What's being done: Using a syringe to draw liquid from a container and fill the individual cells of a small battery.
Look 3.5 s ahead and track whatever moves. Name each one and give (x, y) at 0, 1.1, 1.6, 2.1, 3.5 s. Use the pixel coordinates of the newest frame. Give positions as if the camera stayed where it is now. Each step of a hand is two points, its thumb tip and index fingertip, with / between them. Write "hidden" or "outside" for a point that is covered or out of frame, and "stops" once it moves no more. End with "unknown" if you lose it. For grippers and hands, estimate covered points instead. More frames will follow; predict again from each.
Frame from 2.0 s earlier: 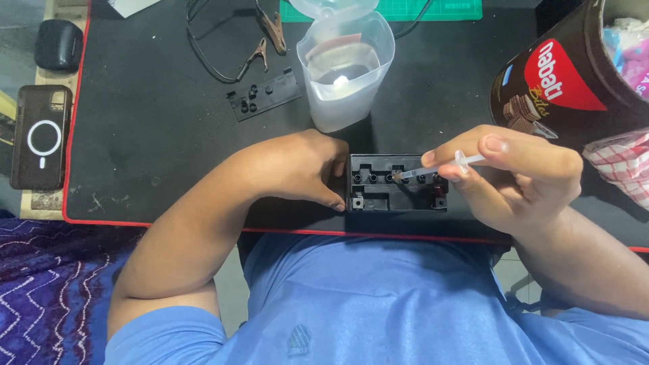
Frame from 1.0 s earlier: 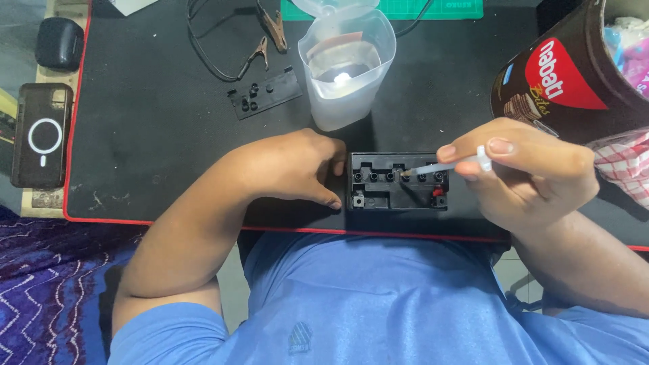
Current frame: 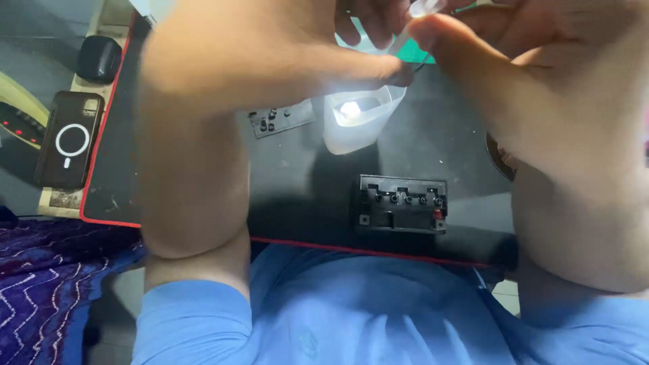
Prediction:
clear plastic syringe: (406, 32) (377, 39) (383, 44) (384, 47) (381, 43)
left hand: (411, 60)/(392, 44) (379, 54)/(383, 25) (377, 56)/outside (377, 60)/outside (349, 25)/(342, 27)
right hand: (418, 32)/(425, 10) (382, 12)/(378, 10) outside outside (375, 51)/(389, 22)

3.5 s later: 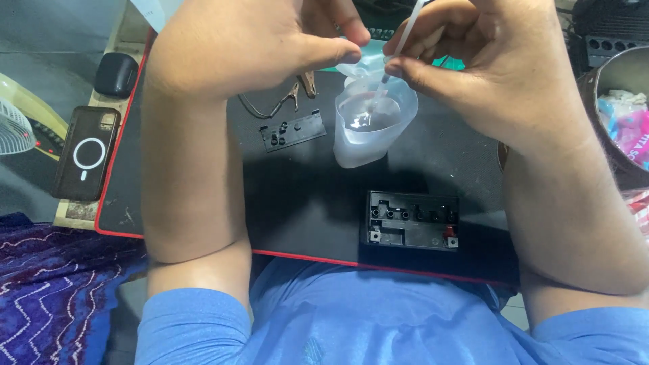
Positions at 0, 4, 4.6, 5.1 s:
clear plastic syringe: (391, 63) (381, 49) (466, 92) (452, 187)
right hand: (386, 71)/(400, 43) (378, 73)/(387, 32) (481, 81)/(473, 66) (436, 199)/(451, 185)

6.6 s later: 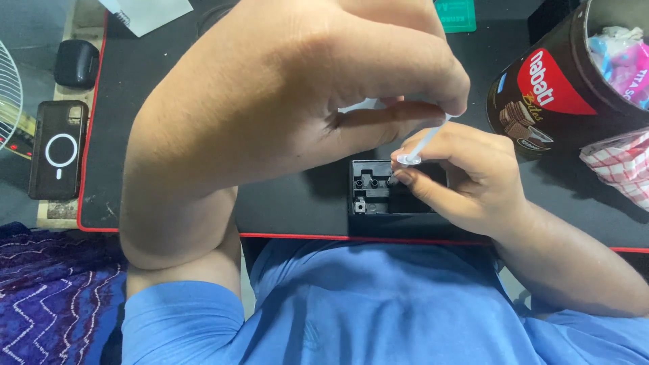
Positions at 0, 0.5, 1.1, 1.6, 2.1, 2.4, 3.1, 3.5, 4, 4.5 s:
clear plastic syringe: (408, 161) (406, 168) (412, 167) (413, 171) hidden hidden hidden hidden hidden (427, 168)
left hand: (311, 108)/(304, 111) (310, 114)/(306, 118) (307, 119)/(306, 125) (378, 130)/(387, 149) (401, 144)/(392, 171) (401, 150)/(368, 178) (393, 148)/(370, 184) (387, 143)/(365, 181) (386, 147)/(371, 178) (400, 164)/(368, 164)
right hand: (398, 171)/(403, 160) (399, 172)/(407, 166) (403, 171)/(413, 166) (422, 179)/(417, 160) (440, 168)/(434, 175) (440, 169)/(431, 175) (443, 176)/(436, 180) (438, 172)/(433, 181) (438, 175)/(433, 180) (415, 170)/(421, 160)

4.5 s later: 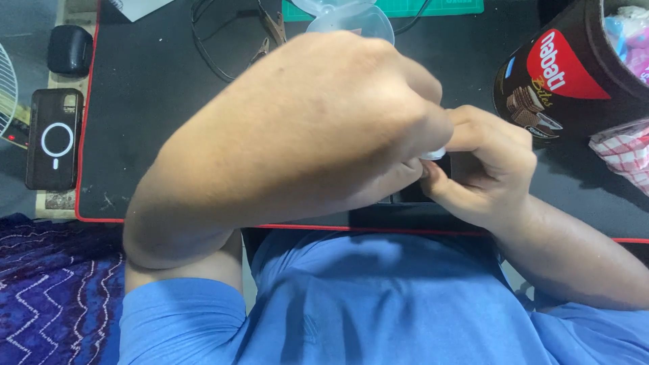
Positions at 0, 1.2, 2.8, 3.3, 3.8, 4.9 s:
clear plastic syringe: (432, 155) outside outside outside outside outside
left hand: (404, 151)/(370, 151) outside (360, 5)/outside (355, 6)/outside outside outside
right hand: (420, 158)/(425, 148) outside outside outside outside outside

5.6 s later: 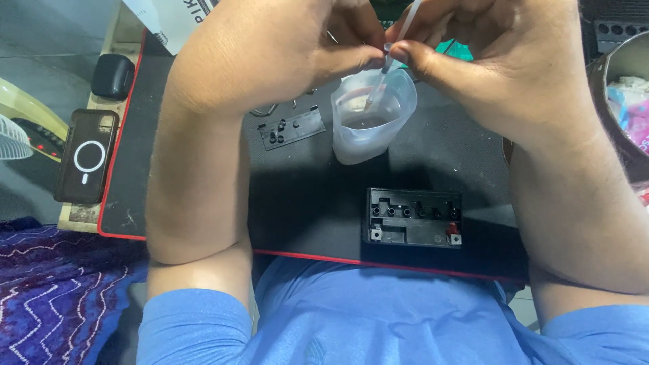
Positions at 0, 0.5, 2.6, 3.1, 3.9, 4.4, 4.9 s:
clear plastic syringe: (387, 63) (387, 55) (481, 189) (468, 198) stops
left hand: (377, 56)/(372, 46) (383, 59)/(372, 47) (373, 24)/(309, 63) unknown
right hand: (386, 52)/(412, 34) (388, 46)/(416, 19) (487, 190)/(583, 139) (468, 203)/(563, 172) (459, 207)/(548, 184) (461, 203)/(551, 183) (464, 203)/(552, 177)

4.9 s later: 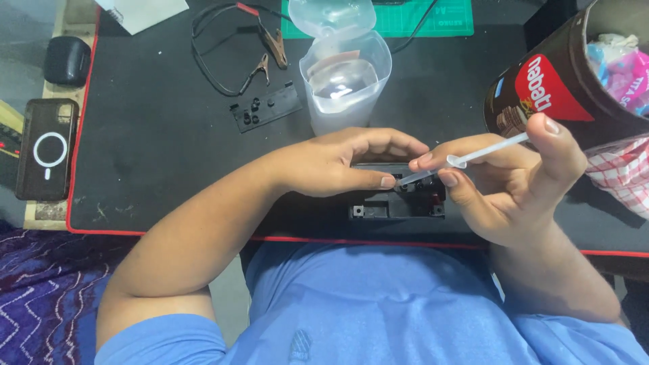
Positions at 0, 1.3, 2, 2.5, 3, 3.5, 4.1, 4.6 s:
clear plastic syringe: (444, 166) (441, 172) (443, 171) (438, 175) (435, 172) (434, 168) (429, 173) (425, 173)
left hand: (393, 183)/(427, 154) (398, 160)/(426, 153) (401, 175)/(428, 156) (400, 157)/(429, 155) (397, 150)/(426, 158) stops
right hand: (446, 172)/(534, 133) (449, 176)/(522, 142) (449, 174)/(521, 149) (445, 175)/(515, 155) (441, 176)/(499, 149) (445, 171)/(491, 145) (446, 169)/(470, 156) (442, 169)/(455, 161)

